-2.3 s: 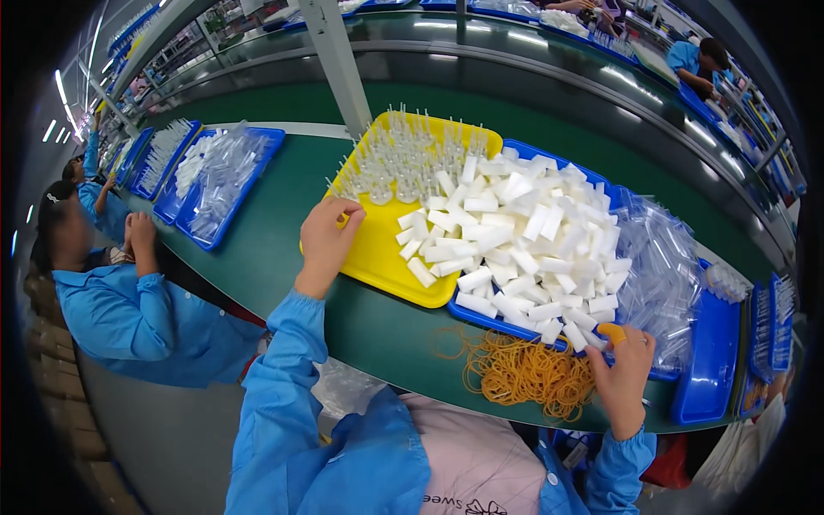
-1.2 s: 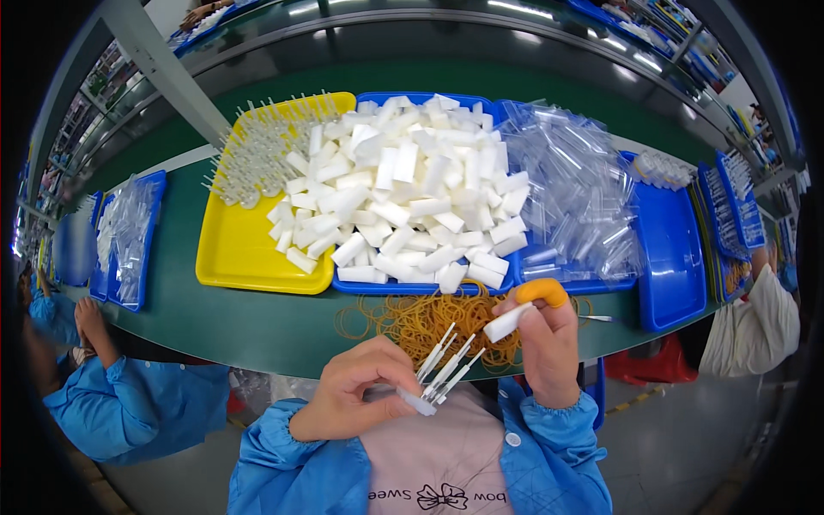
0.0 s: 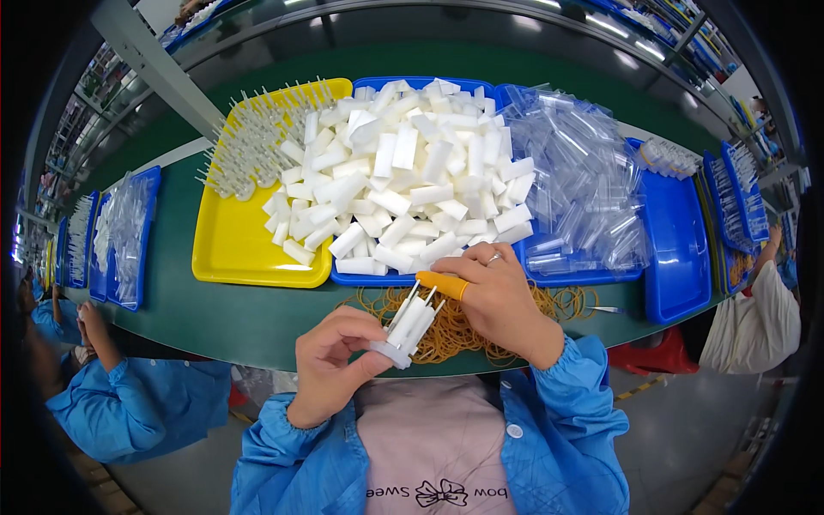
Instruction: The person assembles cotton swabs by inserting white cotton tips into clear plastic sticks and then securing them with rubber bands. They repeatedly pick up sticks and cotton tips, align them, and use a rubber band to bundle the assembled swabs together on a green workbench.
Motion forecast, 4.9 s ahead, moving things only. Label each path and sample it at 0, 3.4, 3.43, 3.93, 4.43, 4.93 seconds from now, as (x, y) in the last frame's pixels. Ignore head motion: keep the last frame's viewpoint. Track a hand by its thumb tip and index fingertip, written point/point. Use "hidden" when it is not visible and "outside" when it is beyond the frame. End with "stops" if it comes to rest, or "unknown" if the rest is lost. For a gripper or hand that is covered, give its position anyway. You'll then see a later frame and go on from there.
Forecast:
round plastic holder with prongs: (403, 335) (410, 303) (410, 303) (412, 315) (423, 337) (428, 336)
white cotton piece: hidden hidden hidden (472, 240) (459, 255) (460, 258)
left hand: (390, 363)/(382, 336) (391, 331)/(391, 306) (390, 331)/(390, 306) (392, 341)/(396, 319) (404, 362)/(407, 341) (407, 364)/(413, 347)
right hand: (465, 292)/(439, 273) (460, 260)/(454, 249) (461, 262)/(457, 252) (475, 240)/(465, 230) (473, 246)/(453, 220) (477, 242)/(455, 230)

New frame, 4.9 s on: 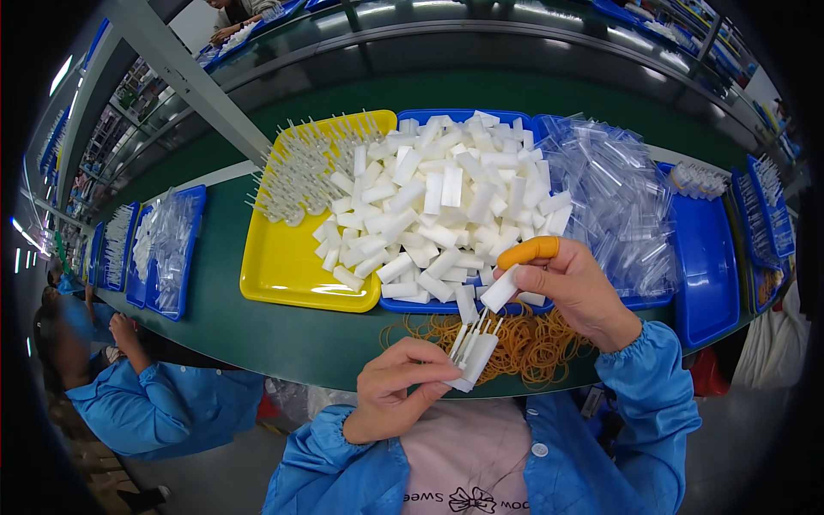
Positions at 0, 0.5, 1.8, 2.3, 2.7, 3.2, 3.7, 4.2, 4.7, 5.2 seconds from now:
round plastic holder with prongs: (470, 359) (470, 356) (431, 334) (470, 357) (475, 357) (473, 354) (468, 360) (463, 335) (481, 349) (481, 350)
white cotton piece: (502, 288) (494, 312) (442, 329) hidden hidden hidden hidden hidden hidden hidden
white cotton piece: hidden hidden (501, 256) (507, 284) (506, 294) (489, 314) (478, 358) hidden hidden hidden
white cotton piece: hidden hidden hidden hidden hidden hidden hidden (517, 246) (498, 283) (502, 315)
left hand: (449, 385)/(456, 369) (446, 379)/(457, 367) (418, 357)/(415, 339) (447, 382)/(455, 374) (451, 383)/(464, 371) (450, 379)/(464, 367) (452, 377)/(449, 356) (443, 358)/(439, 341) (461, 379)/(474, 367) (461, 383)/(478, 377)
right hand: (518, 274)/(498, 262) (505, 295)/(487, 286) (503, 268)/(492, 250) (519, 268)/(502, 259) (515, 270)/(503, 257) (498, 293)/(494, 288) (477, 355)/(477, 339) (509, 265)/(510, 252) (501, 266)/(497, 243) (508, 292)/(503, 292)

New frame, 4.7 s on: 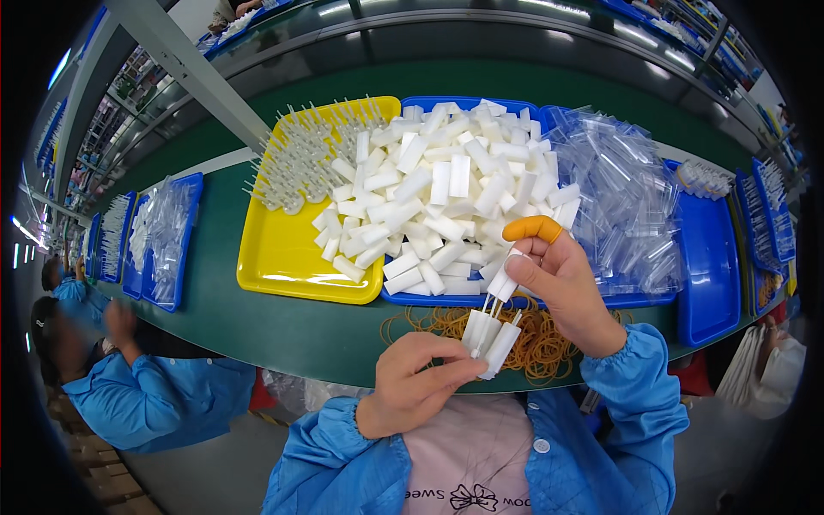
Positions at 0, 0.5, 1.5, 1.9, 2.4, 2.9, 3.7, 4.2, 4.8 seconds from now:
round plastic holder with prongs: (487, 345) (486, 346) (492, 354) (480, 347) (447, 318) (448, 321) (499, 349) (506, 356) (501, 342)
white cotton piece: (506, 277) (510, 309) (499, 356) hidden hidden hidden hidden hidden hidden
clear plastic sleeve: hidden hidden hidden hidden hidden (590, 273) (567, 318) (552, 322) (540, 329)
left hand: (465, 375)/(480, 363) (465, 379)/(483, 374) (481, 394)/(458, 316) (479, 382)/(454, 311) (435, 350)/(411, 287) (436, 351)/(417, 292) (480, 382)/(480, 336) (487, 388)/(493, 342) (480, 365)/(475, 314)
right hand: (510, 259)/(505, 235) (516, 286)/(511, 286) (501, 342)/(500, 330) (491, 349)/(486, 331) (603, 264)/(605, 250) (602, 303)/(597, 286) (586, 325)/(594, 283) (561, 330)/(562, 293) (556, 337)/(564, 300)

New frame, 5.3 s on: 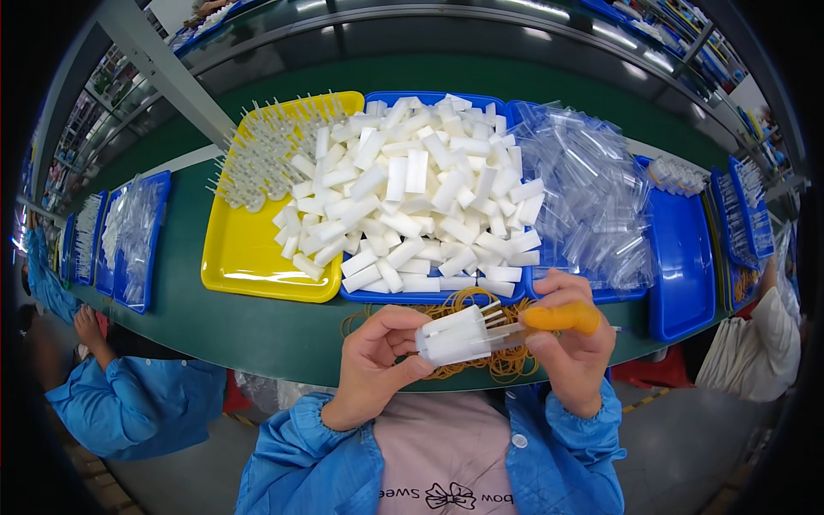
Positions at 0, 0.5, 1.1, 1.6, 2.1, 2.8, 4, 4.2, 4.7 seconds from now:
round plastic holder with prongs: (455, 339) (465, 358) (461, 343) (433, 323) (435, 323) (444, 325) (487, 356) (490, 357) (482, 340)
clear plastic sleeve: (497, 339) (472, 369) (469, 358) (436, 339) (438, 338) (447, 339) hidden hidden hidden
clear plastic sleeve: hidden hidden hidden hidden hidden (604, 283) (526, 348) (521, 351) (519, 342)
left hand: (432, 367)/(426, 320) (446, 385)/(437, 342) (434, 369)/(427, 329) (411, 347)/(401, 307) (412, 348)/(403, 307) (421, 347)/(413, 301) (470, 394)/(474, 344) (470, 395)/(480, 348) (463, 375)/(455, 325)
right hand: (520, 341)/(529, 318) (494, 373)/(505, 352) (506, 358)/(511, 335) (595, 303)/(590, 282) (601, 300)/(587, 277) (600, 295)/(611, 277) (549, 352)/(566, 313) (547, 359)/(568, 317) (548, 352)/(561, 315)

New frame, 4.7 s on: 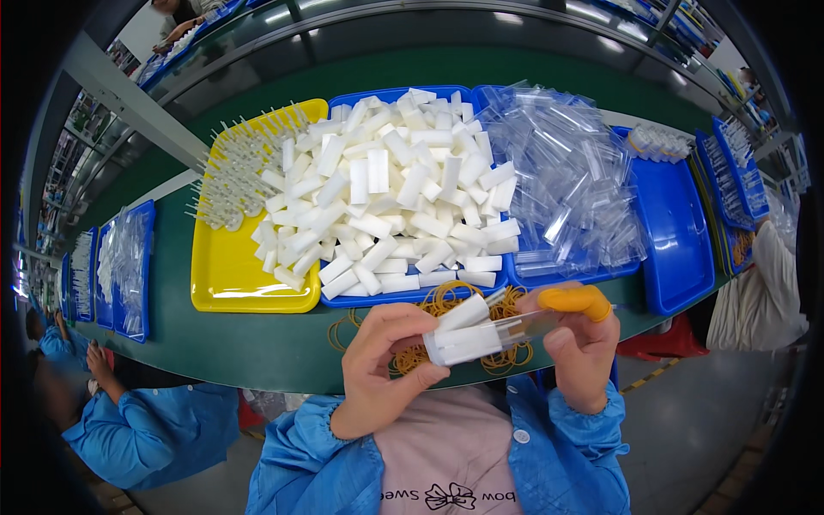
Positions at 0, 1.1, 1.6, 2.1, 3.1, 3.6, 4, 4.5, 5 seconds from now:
round plastic holder with prongs: (462, 335) (461, 335) (435, 324) (434, 326) (474, 363) (464, 344) (456, 337) (466, 355) (446, 328)
clear plastic sleeve: (501, 333) (477, 348) (443, 339) (443, 341) hidden hidden hidden hidden hidden
clear plastic sleeve: hidden hidden hidden (554, 265) (526, 337) (506, 346) (497, 342) (476, 365) (456, 342)
left hand: (448, 372)/(432, 323) (437, 367)/(426, 322) (408, 350)/(398, 311) (409, 356)/(398, 316) (457, 400)/(461, 349) (450, 377)/(442, 336) (437, 368)/(429, 321) (447, 388)/(437, 343) (420, 360)/(411, 317)
right hand: (533, 341)/(542, 302) (516, 341)/(518, 311) (527, 264)/(529, 254) (560, 276)/(566, 242) (535, 346)/(548, 295) (533, 348)/(539, 309) (522, 347)/(532, 319) (500, 371)/(512, 341) (542, 245)/(543, 228)

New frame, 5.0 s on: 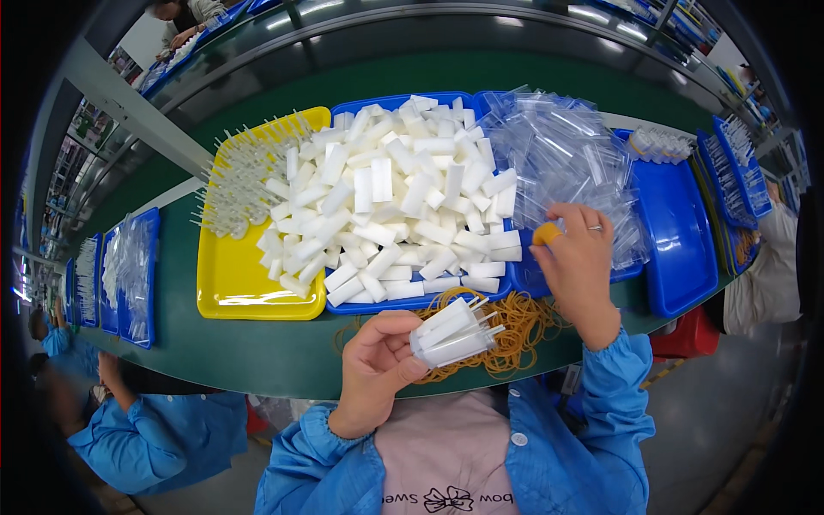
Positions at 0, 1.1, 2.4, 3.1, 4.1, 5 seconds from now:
round plastic holder with prongs: (449, 335) (471, 346) (484, 359) (482, 358) (471, 336) (460, 347)
clear plastic sleeve: hidden (539, 309) (522, 338) (509, 351) (502, 342) (468, 357)
left hand: (424, 366)/(415, 324) (451, 385)/(434, 348) (463, 394)/(479, 349) (470, 392)/(477, 338) (450, 365)/(440, 326) (441, 373)/(443, 327)
right hand: (544, 250)/(545, 233) (560, 298)/(558, 276) (548, 331)/(552, 305) (543, 335)/(547, 311) (533, 338)/(543, 310) (490, 358)/(495, 334)

